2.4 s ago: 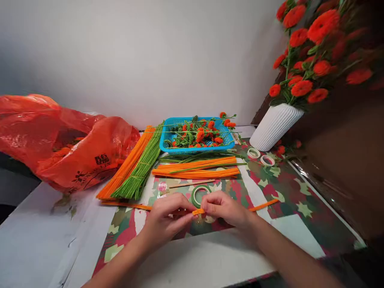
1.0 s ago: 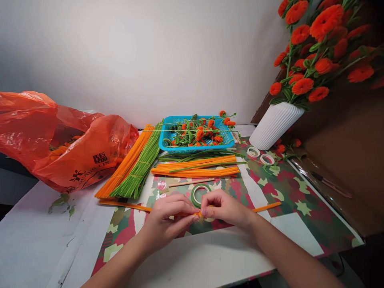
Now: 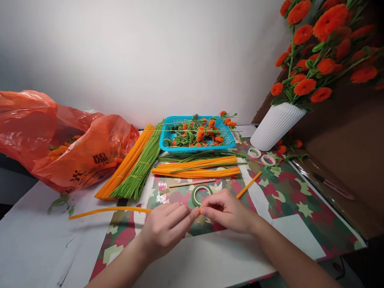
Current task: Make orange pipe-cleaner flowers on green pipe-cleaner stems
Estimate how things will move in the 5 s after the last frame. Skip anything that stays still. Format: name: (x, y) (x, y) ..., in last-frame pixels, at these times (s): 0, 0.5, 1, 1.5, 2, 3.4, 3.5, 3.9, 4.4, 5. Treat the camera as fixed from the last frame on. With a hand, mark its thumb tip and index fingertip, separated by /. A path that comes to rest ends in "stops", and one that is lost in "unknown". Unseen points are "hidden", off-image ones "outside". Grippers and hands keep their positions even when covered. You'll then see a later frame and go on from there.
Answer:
long orange pipe cleaner: (199, 210) (200, 212) (199, 212) (199, 209) (197, 210) (202, 215) (202, 216) (199, 214) (197, 209) (197, 219)
left hand: (192, 215)/(198, 219) (193, 213)/(197, 215) (198, 211)/(193, 221) (189, 212)/(198, 209) (195, 210)/(194, 219) (191, 216)/(200, 215) (191, 218)/(201, 216) (192, 211)/(196, 216) (192, 211)/(196, 209) (193, 220)/(190, 231)
right hand: (200, 211)/(206, 221) (198, 210)/(204, 214) (202, 212)/(201, 217) (198, 208)/(203, 212) (203, 209)/(203, 213) (202, 211)/(203, 222) (202, 214)/(202, 223) (202, 216)/(203, 221) (202, 210)/(203, 216) (203, 218)/(200, 224)

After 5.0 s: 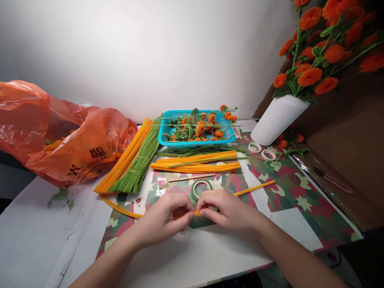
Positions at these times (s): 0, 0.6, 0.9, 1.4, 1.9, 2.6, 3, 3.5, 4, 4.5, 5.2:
long orange pipe cleaner: (197, 213) (196, 214) (195, 216) (194, 214) (196, 206) (196, 209) (194, 215) (242, 170) (257, 192) (260, 192) (256, 184)
thin wooden stick: (191, 178) (191, 178) (191, 178) (191, 178) (191, 178) (191, 178) (191, 178) (191, 178) (191, 178) (192, 176) (194, 165)
left hand: (192, 214)/(189, 224) (186, 215)/(192, 219) (185, 218)/(190, 224) (193, 216)/(189, 224) (192, 206)/(193, 207) (188, 209)/(188, 218) (188, 217)/(186, 228) (175, 186)/(169, 195) (182, 189)/(188, 192) (176, 179)/(176, 182) (191, 189)/(192, 184)
right hand: (202, 211)/(200, 217) (200, 212)/(201, 217) (201, 213)/(199, 217) (199, 209)/(199, 214) (202, 205)/(201, 211) (201, 210)/(201, 213) (199, 217)/(201, 222) (256, 164)/(258, 174) (198, 194)/(190, 192) (210, 182)/(203, 183) (204, 190)/(197, 191)

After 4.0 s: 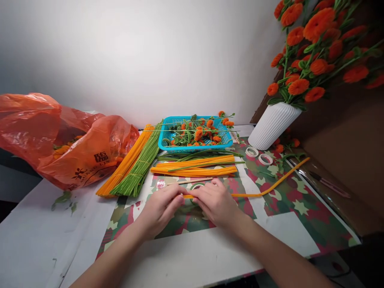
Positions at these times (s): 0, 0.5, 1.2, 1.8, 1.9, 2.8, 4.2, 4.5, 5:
long orange pipe cleaner: (252, 196) (255, 196) (251, 188) (252, 187) (251, 187) (252, 173) (243, 176) (244, 175) (245, 172)
thin wooden stick: (191, 181) (190, 180) (192, 169) (192, 172) (197, 173) hidden (226, 243) (211, 231) (209, 209)
left hand: (180, 192)/(186, 196) (175, 183)/(174, 185) (189, 192)/(190, 188) (183, 187)/(186, 186) (182, 190)/(187, 189) (195, 213)/(193, 216) (193, 246)/(185, 235) (193, 232)/(189, 230) (194, 220)/(197, 214)
right hand: (195, 197)/(188, 195) (207, 186)/(200, 187) (201, 194)/(195, 194) (200, 198)/(195, 200) (201, 199)/(197, 203) (206, 204)/(202, 209) (201, 234)/(204, 236) (199, 217)/(204, 221) (203, 205)/(208, 212)

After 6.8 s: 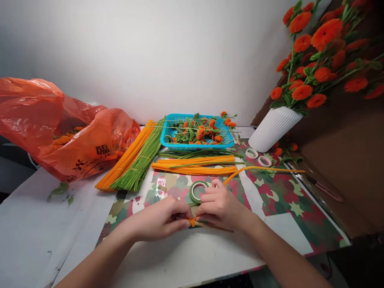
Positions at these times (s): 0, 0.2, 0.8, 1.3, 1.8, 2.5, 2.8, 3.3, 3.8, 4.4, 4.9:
long orange pipe cleaner: (241, 170) (242, 171) (245, 178) (246, 181) (243, 179) (241, 175) (241, 178) (243, 172) (240, 174) (238, 173) (240, 178)
thin wooden stick: (211, 226) (211, 217) (211, 196) (211, 179) (223, 228) (210, 185) (210, 183) (215, 214) (207, 182) (210, 209) (206, 183)
left hand: (189, 224)/(188, 233) (192, 213)/(186, 222) (197, 203)/(202, 209) (192, 192)/(193, 202) (196, 216)/(192, 226) (192, 195)/(196, 202) (187, 191)/(191, 201) (193, 210)/(191, 221) (188, 190)/(191, 197) (187, 202)/(186, 213) (187, 191)/(193, 194)
right hand: (195, 216)/(200, 216) (199, 204)/(201, 207) (204, 194)/(200, 196) (202, 195)/(199, 198) (201, 214)/(208, 215) (205, 195)/(203, 196) (207, 197)/(199, 195) (205, 202)/(210, 200) (205, 192)/(205, 196) (204, 201)/(207, 202) (207, 187)/(205, 190)

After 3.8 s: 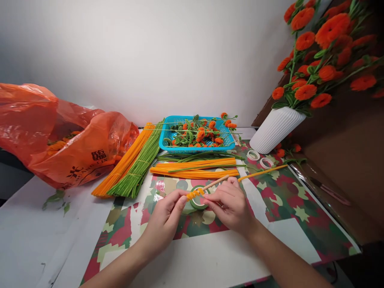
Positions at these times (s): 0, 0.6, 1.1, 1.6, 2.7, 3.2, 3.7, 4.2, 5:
long orange pipe cleaner: (242, 179) (240, 178) (242, 183) (247, 185) (247, 182) (246, 183) (246, 180) (240, 180) (214, 201)
thin wooden stick: (208, 187) (211, 216) (206, 188) (209, 191) (207, 193) (211, 189) (212, 188) (210, 188) (217, 214)
left hand: (188, 196)/(191, 203) (187, 209)/(186, 220) (187, 197)/(193, 200) (184, 193)/(185, 205) (188, 200)/(194, 203) (190, 194)/(182, 212) (189, 195)/(187, 209) (188, 195)/(184, 210) (189, 210)/(185, 227)
right hand: (205, 199)/(206, 203) (204, 207)/(208, 208) (207, 192)/(205, 196) (209, 201)/(206, 200) (210, 188)/(210, 192) (213, 189)/(212, 195) (214, 193)/(212, 196) (208, 196)/(209, 197) (211, 197)/(213, 201)

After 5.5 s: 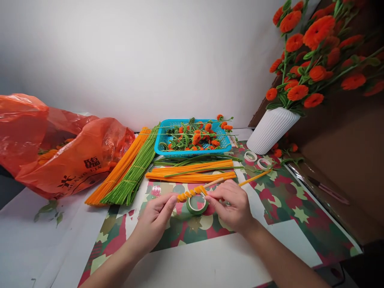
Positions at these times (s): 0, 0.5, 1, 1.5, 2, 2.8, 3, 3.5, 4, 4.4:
long orange pipe cleaner: (205, 192) (206, 193) (196, 208) (195, 215) (197, 229) (192, 196) (194, 207) (196, 198) (195, 197) (196, 204)
thin wooden stick: (206, 186) (209, 191) (213, 200) (215, 204) (219, 231) (202, 190) (209, 201) (203, 195) (205, 192) (209, 199)
left hand: (178, 197)/(178, 214) (182, 202)/(185, 215) (189, 207)/(192, 225) (194, 213)/(193, 229) (188, 222)/(181, 236) (180, 198)/(178, 213) (179, 203)/(180, 217) (184, 202)/(181, 215) (180, 199)/(178, 215) (183, 203)/(179, 218)
right hand: (208, 196)/(209, 204) (208, 195)/(206, 192) (195, 212)/(199, 205) (194, 221)/(193, 216) (199, 227)/(200, 226) (202, 203)/(193, 203) (200, 205)/(198, 209) (202, 200)/(201, 205) (201, 202)/(200, 204) (200, 205)/(201, 203)

